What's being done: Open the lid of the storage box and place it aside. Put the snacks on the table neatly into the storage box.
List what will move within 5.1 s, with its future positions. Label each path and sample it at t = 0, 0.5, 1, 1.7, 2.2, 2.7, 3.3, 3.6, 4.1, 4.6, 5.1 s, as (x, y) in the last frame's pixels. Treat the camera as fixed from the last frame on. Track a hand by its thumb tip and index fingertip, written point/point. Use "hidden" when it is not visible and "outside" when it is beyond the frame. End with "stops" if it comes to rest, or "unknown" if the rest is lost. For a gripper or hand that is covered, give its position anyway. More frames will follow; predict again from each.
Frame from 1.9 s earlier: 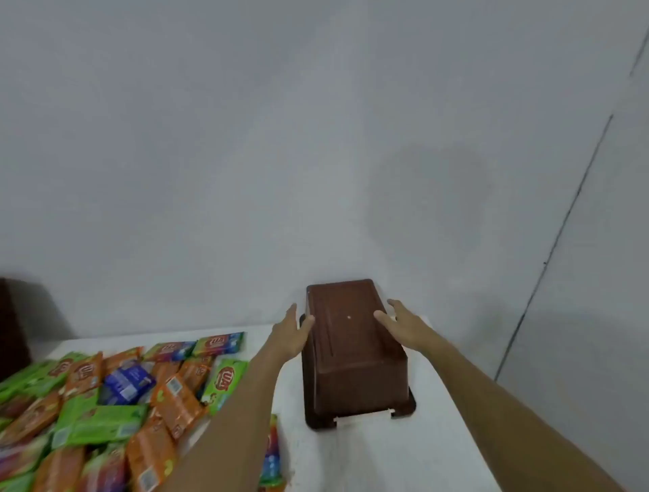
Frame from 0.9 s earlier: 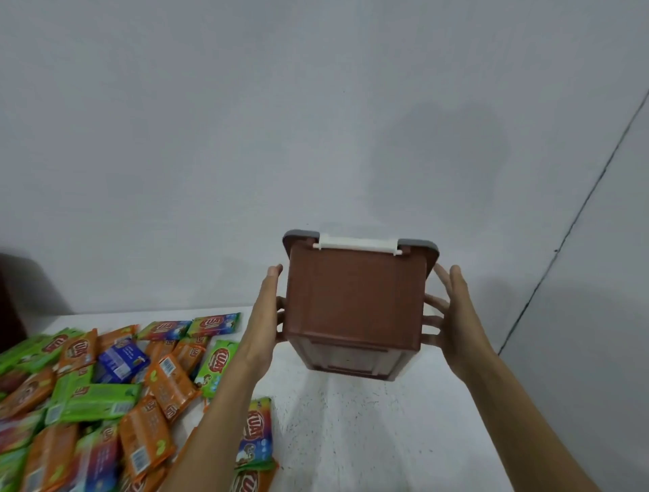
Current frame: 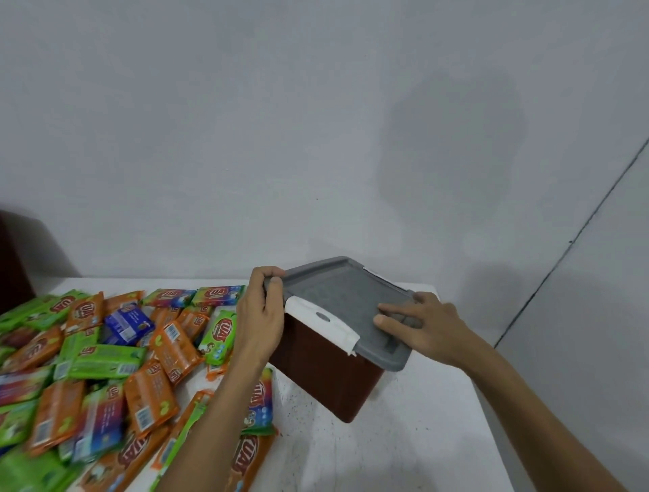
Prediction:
brown storage box: (330, 365) (357, 384) hidden hidden (367, 398) (367, 398) (367, 398) (367, 398) (369, 408) (368, 441) (363, 437)
gray plastic box lid: (345, 309) (358, 348) (370, 378) (371, 379) (374, 348) (371, 260) (357, 254) stops
left hand: (272, 278)/(284, 273) (273, 297)/(284, 289) (296, 341)/(281, 311) (279, 350)/(271, 337) (279, 330)/(283, 312) (287, 269)/(288, 241) (306, 267)/(301, 242) (305, 270)/(297, 247) (288, 344)/(288, 321) (263, 366)/(268, 343) (168, 347)/(163, 320)
right hand: (380, 320)/(375, 307) (390, 317)/(398, 291) (442, 356)/(435, 327) (461, 359)/(455, 350) (472, 341)/(464, 331) (464, 269)/(459, 240) (413, 261)/(408, 236) (403, 269)/(407, 243) (423, 341)/(416, 325) (417, 349)/(413, 329) (227, 332)/(212, 311)

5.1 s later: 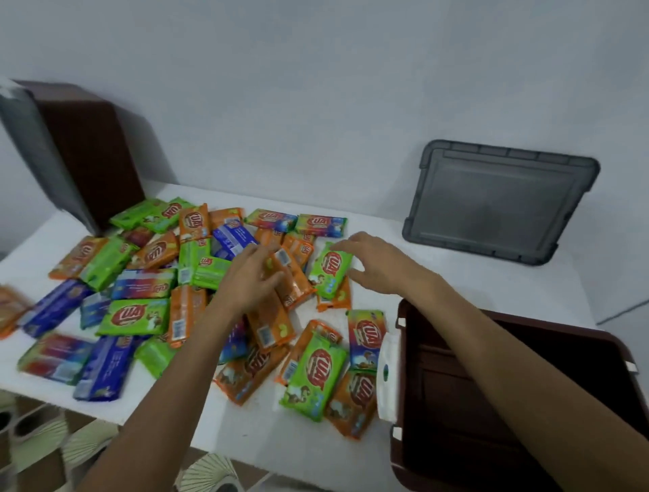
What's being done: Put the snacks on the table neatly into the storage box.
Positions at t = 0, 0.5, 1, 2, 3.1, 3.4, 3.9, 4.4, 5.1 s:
green snack packet: (331, 269) (328, 272) (366, 260) (470, 363) (432, 374) stops
orange snack packet: (290, 277) (288, 276) (282, 269) (395, 289) (505, 342) (520, 376) (505, 380) hidden hidden
orange snack packet: (336, 296) (336, 296) (336, 296) (336, 296) (336, 296) (336, 296) (336, 296) (336, 296) (329, 267)
left hand: (284, 273)/(277, 244) (281, 269)/(287, 238) (267, 258)/(278, 242) (370, 265)/(391, 255) (436, 314)/(447, 292) (415, 331)/(418, 304) (412, 329)/(414, 300) (310, 282)/(310, 268) (301, 271)/(289, 237)
right hand: (348, 269)/(330, 243) (330, 283)/(322, 254) (359, 246)/(351, 230) (489, 370)/(475, 339) (544, 357)/(530, 328) (540, 379)/(525, 361) (516, 375)/(514, 363) (375, 267)/(372, 252) (317, 287)/(318, 261)

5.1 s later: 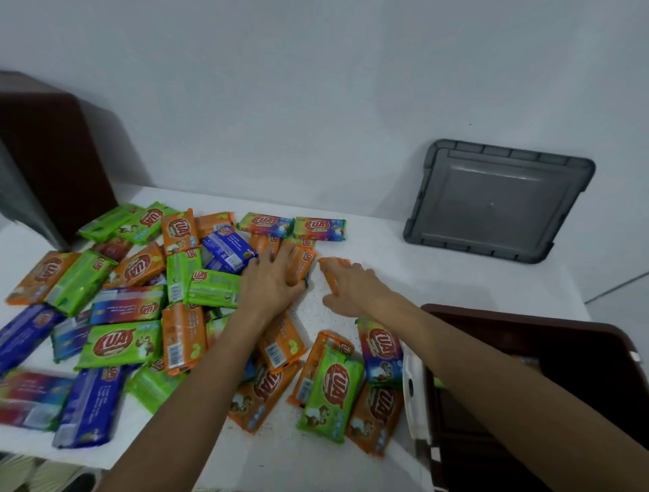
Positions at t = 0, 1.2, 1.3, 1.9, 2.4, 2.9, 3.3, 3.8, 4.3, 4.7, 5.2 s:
orange snack packet: (336, 274) (487, 362) (469, 361) (451, 364) stops
orange snack packet: (297, 264) (422, 307) (423, 308) (447, 317) (548, 365) (514, 372) (522, 375) stops
rainbow snack packet: (319, 228) (319, 228) (319, 228) (319, 228) (319, 228) (319, 228) (319, 228) (319, 228) (332, 229) (403, 228) (522, 328)
rainbow snack packet: hidden (305, 263) (305, 263) (305, 263) (305, 263) (305, 263) (305, 263) (305, 263) (313, 256) (327, 248) (425, 279)
left hand: (306, 279)/(290, 243) (436, 334)/(410, 289) (437, 335)/(410, 290) (463, 346)/(436, 297) (483, 352)/(458, 293) (449, 345)/(439, 299) (430, 340)/(425, 303) (304, 261)/(288, 245) (319, 274)/(303, 241) (335, 263)/(324, 218) (420, 296)/(405, 255)
right hand: (327, 297)/(324, 268) (519, 377)/(498, 346) (493, 373)/(478, 344) (501, 345)/(488, 329) (588, 368)/(573, 344) (545, 369)/(533, 354) (518, 331)/(511, 322) (342, 223)/(348, 217) (340, 228)/(343, 221) (423, 228)/(417, 210) (561, 332)/(542, 306)

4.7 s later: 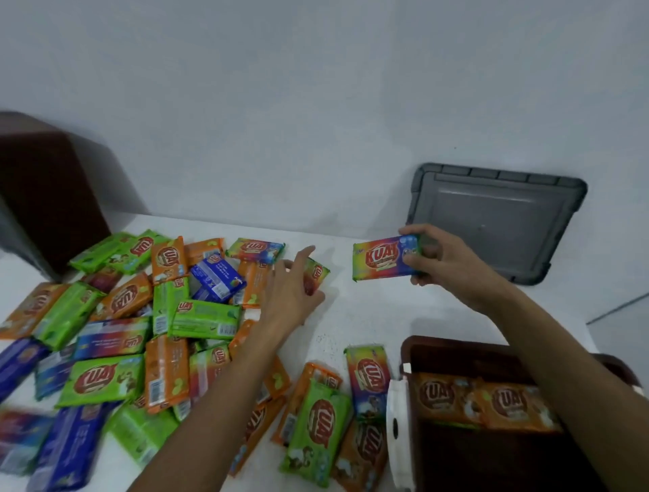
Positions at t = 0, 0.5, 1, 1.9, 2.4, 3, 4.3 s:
rainbow snack packet: (386, 258) (512, 370) (448, 399) (447, 411) stops
rainbow snack packet: (313, 276) (404, 317) (427, 353) (575, 413) (523, 409) (537, 416) (537, 416)
green snack packet: (316, 431) (316, 431) (316, 431) (316, 431) (316, 431) (316, 431) (367, 373)
orange snack packet: (262, 363) (262, 363) (262, 363) (262, 363) (262, 363) (262, 363) (274, 346)
left hand: (322, 291)/(311, 246) (400, 334)/(383, 290) (415, 372)/(399, 331) (452, 399)/(445, 357) (431, 391)/(438, 373) (281, 380)/(287, 355) (277, 350)/(271, 300)
right hand: (407, 257)/(401, 238) (550, 374)/(528, 345) (469, 404)/(453, 373) (597, 406)/(579, 384) (541, 411)/(532, 381) (380, 393)/(366, 353) (345, 365)/(346, 314)

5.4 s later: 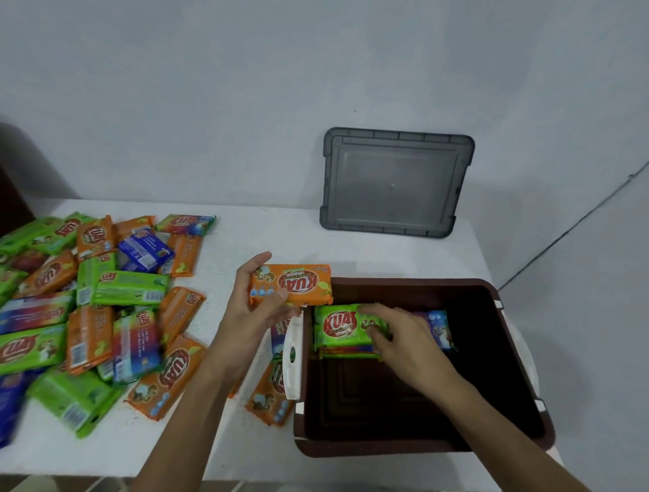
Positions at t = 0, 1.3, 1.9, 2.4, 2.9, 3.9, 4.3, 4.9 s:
orange snack packet: (291, 285) (418, 319) (409, 320) (437, 318) stops
orange snack packet: (222, 356) (222, 356) (222, 356) (222, 356) (222, 356) (214, 354) (306, 333) (353, 321)
orange snack packet: (166, 376) (166, 376) (166, 376) (166, 376) (172, 381) (166, 390) (188, 355) (279, 315)
left hand: (287, 290)/(272, 253) (311, 302)/(318, 281) (302, 323)/(309, 298) (172, 379)/(171, 348) (178, 381)/(192, 338) (178, 364)/(197, 348) (181, 330)/(196, 331) (246, 315)/(250, 290)
right hand: (369, 325)/(357, 305) (436, 327)/(429, 308) (418, 328)/(418, 302) (226, 367)/(214, 325) (208, 394)/(211, 351) (229, 356)/(210, 336) (331, 327)/(314, 308) (375, 323)/(363, 307)

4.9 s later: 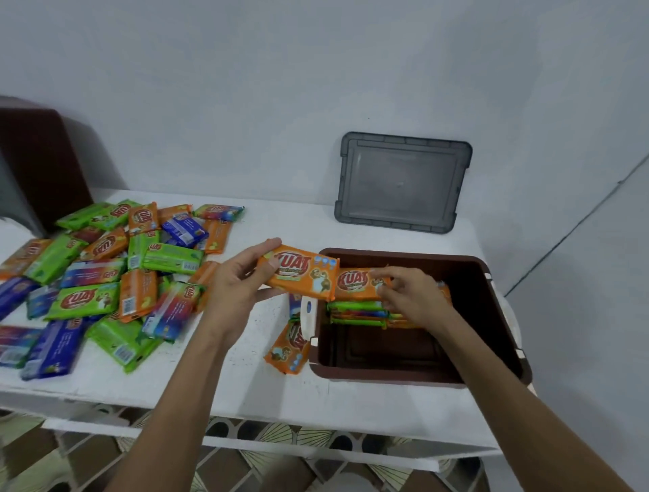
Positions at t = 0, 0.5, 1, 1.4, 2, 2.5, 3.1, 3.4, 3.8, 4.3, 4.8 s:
orange snack packet: (299, 271) (372, 267) (427, 288) (415, 290) (410, 288) stops
rainbow snack packet: (296, 306) hidden hidden hidden hidden (282, 299) (244, 267) (303, 266) (397, 281) (424, 303) (367, 331)
rainbow snack packet: (172, 309) (172, 309) (172, 309) (172, 309) (172, 309) (179, 302) (192, 287) (237, 277) (296, 265) (334, 280) (332, 278)
left hand: (275, 261)/(279, 242) (352, 271)/(349, 242) (327, 289)/(333, 269) (305, 290)/(321, 273) (203, 306)/(200, 281) (195, 307)/(188, 277) (194, 269)/(188, 253) (223, 262)/(224, 242) (273, 258)/(273, 235) (314, 277)/(309, 253) (310, 276)/(309, 255)
right hand: (380, 286)/(370, 274) (391, 270)/(385, 246) (443, 282)/(439, 271) (424, 284)/(428, 268) (259, 289)/(258, 265) (282, 300)/(283, 280) (257, 242)/(274, 232) (321, 266)/(320, 227) (397, 282)/(389, 256) (422, 283)/(428, 271) (382, 331)/(376, 319)

